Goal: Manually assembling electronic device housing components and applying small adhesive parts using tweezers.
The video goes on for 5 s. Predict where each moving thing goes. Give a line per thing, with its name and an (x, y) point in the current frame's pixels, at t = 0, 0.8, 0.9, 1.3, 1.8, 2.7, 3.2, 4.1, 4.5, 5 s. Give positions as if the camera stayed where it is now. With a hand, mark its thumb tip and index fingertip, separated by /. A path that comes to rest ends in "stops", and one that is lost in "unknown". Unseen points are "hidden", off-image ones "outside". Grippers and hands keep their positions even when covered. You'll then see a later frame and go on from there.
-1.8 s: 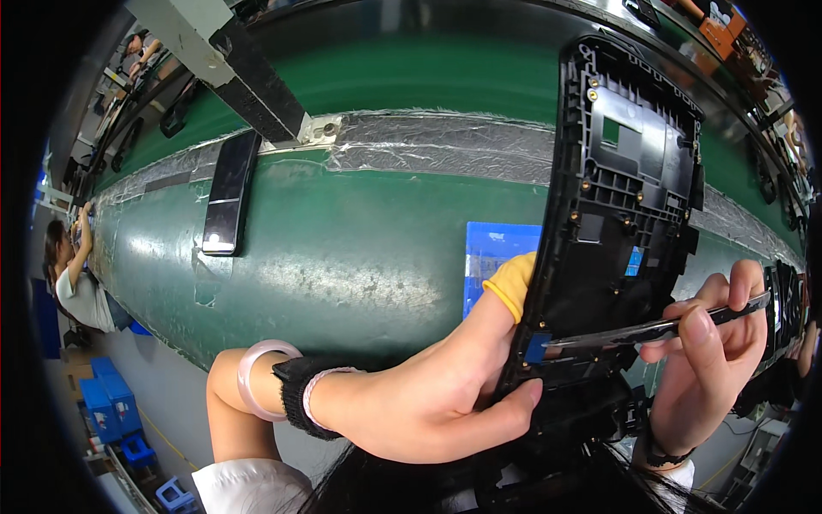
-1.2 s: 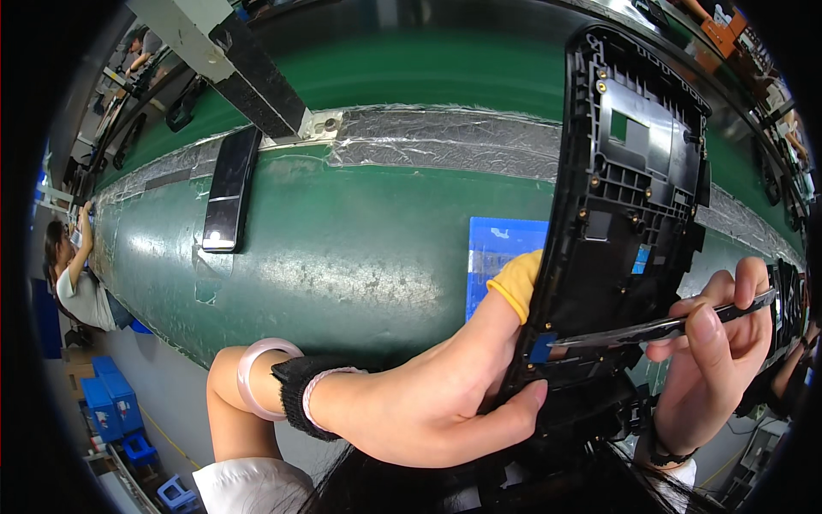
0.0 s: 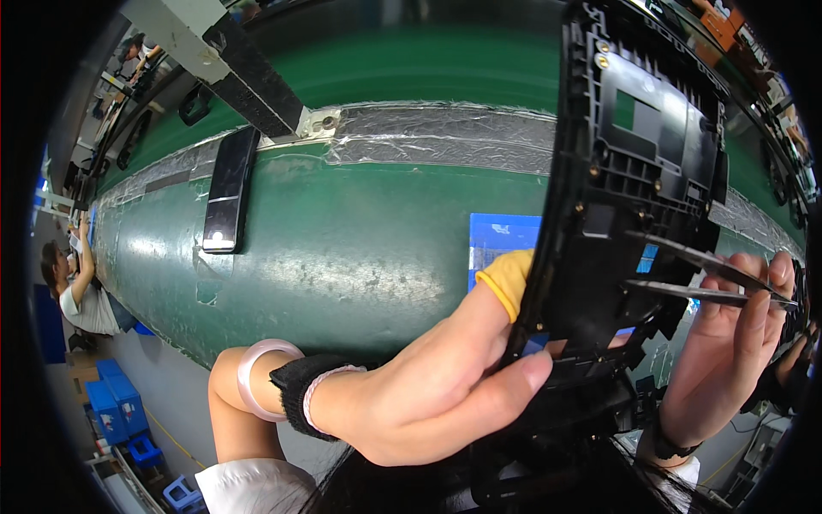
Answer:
black plastic device housing: (623, 231) (621, 249) (615, 248) (601, 259) (479, 165) (441, 182) outside (571, 26) stops
black plastic device housing: hidden hidden hidden hidden hidden hidden hidden (310, 27) outside (500, 106)
metal tweezers: (709, 279) (671, 304) (669, 300) (656, 252) (655, 401) (743, 338) (715, 340) (716, 313) (681, 284) (670, 284)
small blue adhesive piece: (536, 342) (549, 327) (551, 325) (556, 318) (563, 306) (665, 296) (698, 304) hidden hidden hidden
left hand: (534, 383)/(574, 239) (504, 324)/(529, 285) (504, 324)/(528, 282) (555, 316)/(581, 230) (515, 332)/(523, 176) (508, 353)/(516, 237) outside (317, 41)/(276, 31) outside (440, 86)/(486, 72)
right hand: (761, 321)/(766, 256) (697, 327)/(737, 275) (690, 327)/(732, 276) (686, 261)/(703, 227) (646, 468)/(715, 465) (771, 349)/(774, 365) (715, 341)/(722, 341) (715, 320)/(732, 310) (684, 283)/(698, 274) (673, 283)/(687, 273)

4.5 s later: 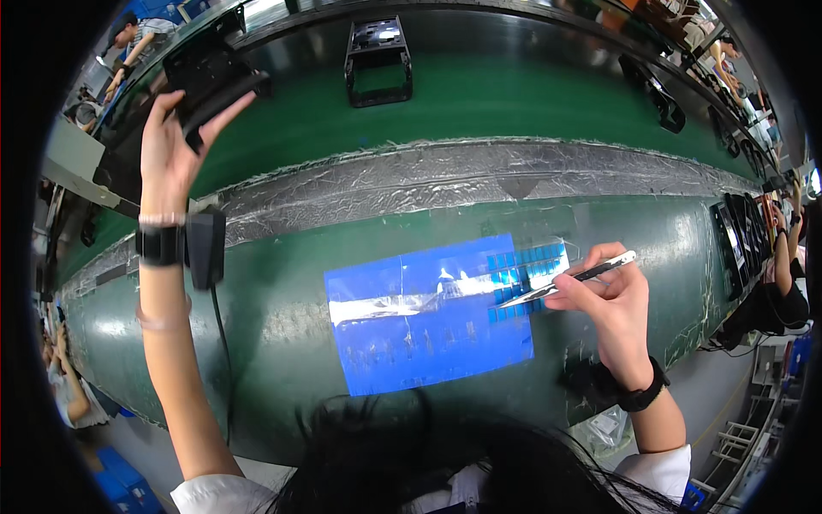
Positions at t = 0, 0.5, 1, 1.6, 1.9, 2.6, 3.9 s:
black plastic device housing: (212, 77) (289, 181) (492, 264) (517, 258) (520, 261) (518, 262) (537, 266)
metal tweezers: (569, 280) (557, 283) (614, 310) (595, 331) (594, 333) (591, 336) (595, 318)
small blue adhesive piece: hidden (494, 312) (505, 336) (471, 357) (472, 358) (467, 361) hidden
left hand: (187, 92)/(222, 71) (228, 192)/(273, 154) (457, 364)/(466, 233) (470, 396)/(480, 255) (468, 395)/(471, 251) (449, 402)/(478, 268) (434, 348)/(461, 306)
right hand: (571, 279)/(591, 263) (559, 281)/(578, 264) (642, 285)/(668, 260) (628, 308)/(655, 275) (625, 308)/(649, 276) (623, 314)/(648, 279) (626, 329)/(669, 283)

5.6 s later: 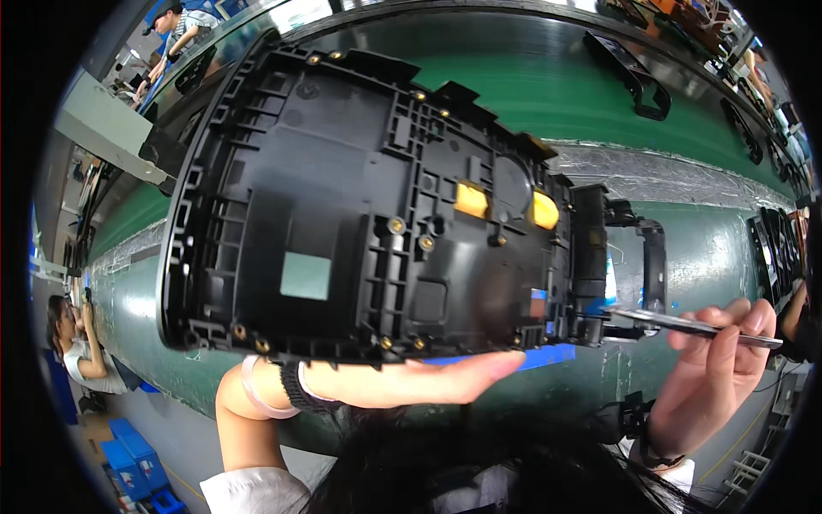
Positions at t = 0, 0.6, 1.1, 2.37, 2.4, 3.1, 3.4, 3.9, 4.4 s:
black plastic device housing: (411, 218) (441, 24) (456, 50) stops
metal tweezers: (691, 328) (683, 342) hidden (637, 264) (636, 268) (698, 362) (713, 373) (711, 270) (737, 274)
clear sheet of blue adhesive pieces: hidden (569, 279) (569, 279) (573, 321) (571, 324) (497, 456) (492, 462) (575, 303) (561, 413)
small blue adhesive piece: (596, 308) (656, 300) hidden hidden hidden hidden hidden hidden hidden
left hand: (451, 348)/(472, 277) (422, 17)/(384, 15) (462, 41)/(426, 41) (467, 349)/(449, 267) (467, 350)/(447, 267) (422, 322)/(443, 289) (395, 334)/(412, 314) (409, 265)/(411, 206) (348, 194)/(360, 159)
right hand: (731, 330)/(744, 320) (678, 338)/(687, 331) (715, 307)/(708, 291) (615, 294)/(623, 293) (613, 298)/(621, 300) (596, 399)/(612, 386) (618, 406)/(639, 396) (663, 294)/(676, 297) (691, 298)/(703, 312)

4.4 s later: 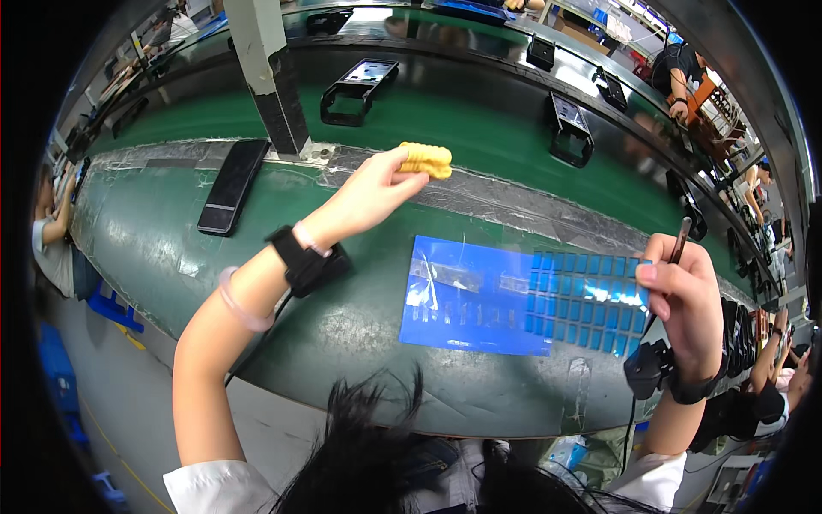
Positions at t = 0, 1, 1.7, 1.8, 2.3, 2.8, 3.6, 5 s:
black plastic device housing: (358, 91) (358, 91) (358, 91) (358, 91) (467, 87) (481, 206) (543, 259) (552, 255)
metal tweezers: (673, 257) (605, 277) (664, 281) (664, 281) (619, 279) (584, 277) (593, 276) (587, 288)
clear sheet of blue adhesive pieces: (584, 302) (558, 297) (558, 299) (558, 299) (558, 299) (558, 299) hidden hidden
small blue adhesive piece: hidden hidden hidden hidden hidden (536, 289) (520, 292) (515, 306)
left hand: (428, 177)/(442, 158) (447, 296)/(450, 287) (406, 70)/(385, 64) (417, 69)/(382, 62) (460, 67)/(462, 81) (467, 187)/(499, 183) (513, 313)/(534, 228) (512, 326)/(526, 232)
right hand: (647, 267)/(654, 281) (586, 289)/(594, 296) (670, 272)/(659, 277) (677, 272)/(661, 278) (620, 280)/(623, 271) (582, 277)/(594, 270) (605, 256)/(624, 247) (597, 265)/(616, 256)

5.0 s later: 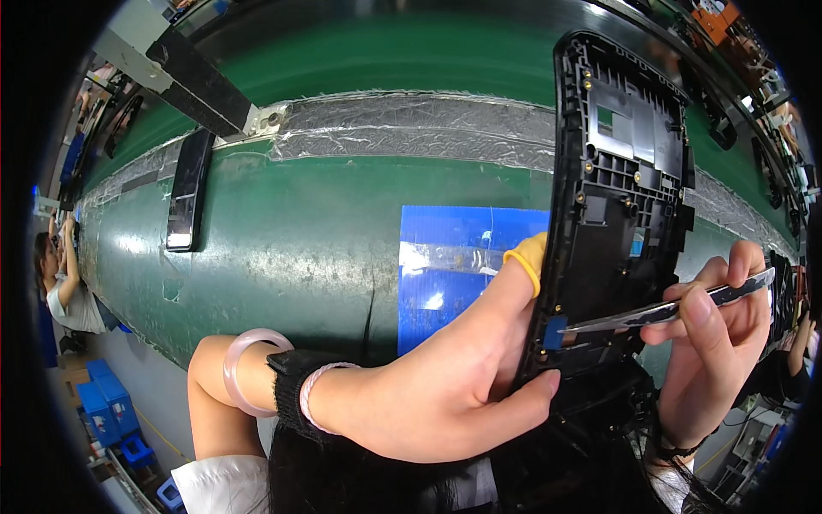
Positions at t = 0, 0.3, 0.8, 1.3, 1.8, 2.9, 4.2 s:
black plastic device housing: (613, 234) (615, 237) (609, 236) (632, 235) (647, 241) (628, 201) (535, 59)
metal tweezers: (668, 310) (671, 315) (670, 323) (681, 338) (691, 308) (749, 298) (755, 324)
small blue adhesive piece: (555, 332) (556, 336) (545, 341) (555, 346) hidden hidden (719, 266)
left hand: (546, 377)/(575, 211) (544, 383)/(581, 223) (523, 383)/(595, 243) (545, 380)/(598, 238) (552, 353)/(595, 244) (574, 364)/(591, 155) (478, 73)/(468, 17)
right hand: (693, 285)/(711, 252) (697, 292)/(713, 258) (691, 301)/(716, 262) (711, 324)/(740, 275) (724, 316)/(747, 263) (774, 328)/(793, 303) (753, 323)/(768, 328)

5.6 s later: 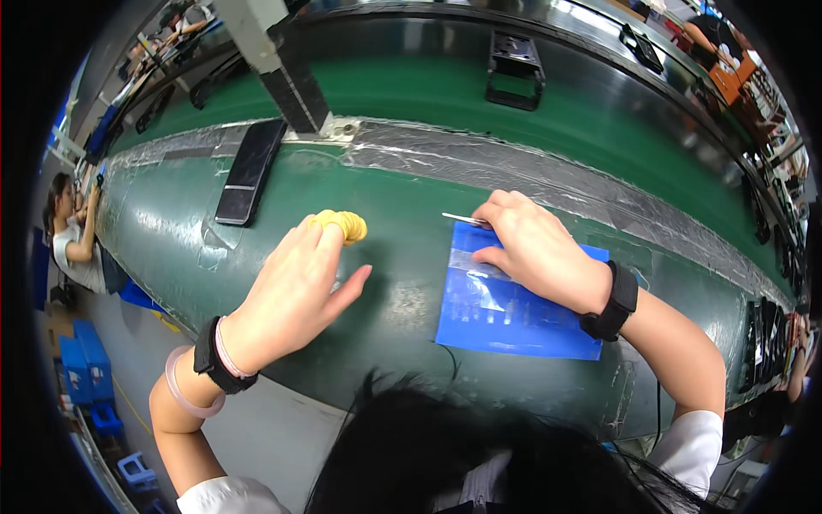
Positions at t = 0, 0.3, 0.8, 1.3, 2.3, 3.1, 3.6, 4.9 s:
metal tweezers: (478, 222) (469, 217) (510, 250) (478, 242) (577, 338) (591, 411) (651, 459) (672, 288)
clear sheet of blue adhesive pieces: hidden hidden hidden hidden (604, 272) (610, 291) (628, 318) (571, 292)
left hand: (355, 271)/(352, 236) (358, 269)/(358, 235) (408, 289)/(423, 256) (425, 276)/(435, 217) (444, 239)/(463, 224) (558, 233)/(557, 213) (588, 248)/(576, 218) (480, 329)/(501, 270)
right hand: (488, 249)/(489, 224) (487, 242)/(487, 221) (503, 255)/(503, 249) (482, 258)/(479, 230) (579, 318)/(568, 313) (596, 385)/(588, 378) (639, 436)/(636, 434) (624, 312)/(627, 293)

